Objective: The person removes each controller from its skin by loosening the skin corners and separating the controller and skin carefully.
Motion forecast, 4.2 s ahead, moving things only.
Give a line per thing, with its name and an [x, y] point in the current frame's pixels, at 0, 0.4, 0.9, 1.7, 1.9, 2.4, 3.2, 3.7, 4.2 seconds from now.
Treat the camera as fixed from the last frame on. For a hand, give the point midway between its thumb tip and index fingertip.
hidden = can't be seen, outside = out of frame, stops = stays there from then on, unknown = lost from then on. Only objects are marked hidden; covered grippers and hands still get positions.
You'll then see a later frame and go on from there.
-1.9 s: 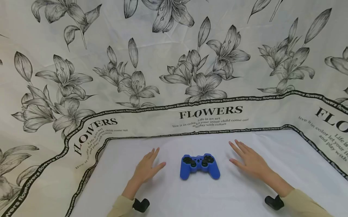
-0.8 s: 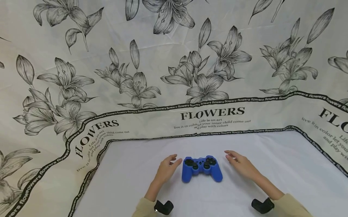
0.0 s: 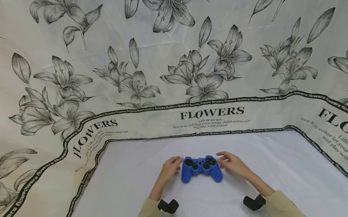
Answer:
black game controller: [201, 165] [201, 165] [201, 165] [201, 166] [201, 165] [202, 163] [201, 158] stops
blue silicone controller skin: [201, 168] [201, 168] [201, 168] [201, 169] [202, 168] [202, 166] [201, 159] stops

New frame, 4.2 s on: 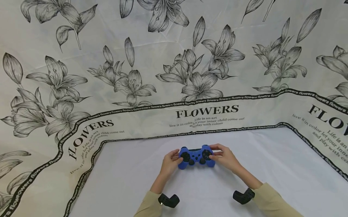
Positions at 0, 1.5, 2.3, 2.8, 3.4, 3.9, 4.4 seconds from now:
right hand: [214, 151] [217, 154] [216, 150] [211, 151] [207, 151] [206, 153] [207, 154]

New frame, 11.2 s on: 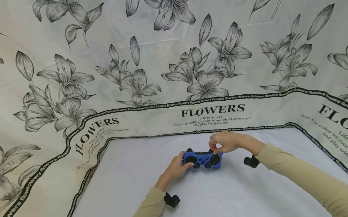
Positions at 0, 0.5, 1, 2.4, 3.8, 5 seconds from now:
right hand: [220, 153] [221, 153] [222, 154] [224, 160] [228, 163] [223, 161]

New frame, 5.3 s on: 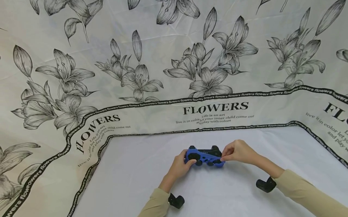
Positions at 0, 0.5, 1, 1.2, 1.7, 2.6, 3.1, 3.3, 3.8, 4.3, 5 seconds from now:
left hand: [199, 154] [199, 154] [198, 154] [199, 154] [198, 155] [197, 154] [196, 154] [196, 154] [197, 150] [209, 150] [210, 153]
right hand: [227, 160] [227, 157] [226, 157] [227, 156] [226, 154] [221, 150] stops

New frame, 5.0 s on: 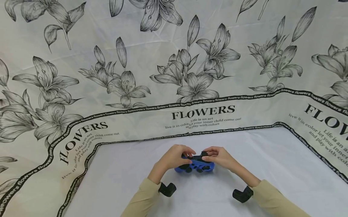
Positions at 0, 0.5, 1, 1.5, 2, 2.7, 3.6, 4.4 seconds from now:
left hand: [199, 157] [198, 159] [198, 160] [198, 160] [196, 158] [196, 163] [199, 168] [197, 168]
right hand: [208, 154] [208, 154] [208, 154] [208, 154] [208, 153] [208, 156] [208, 161] [209, 162]

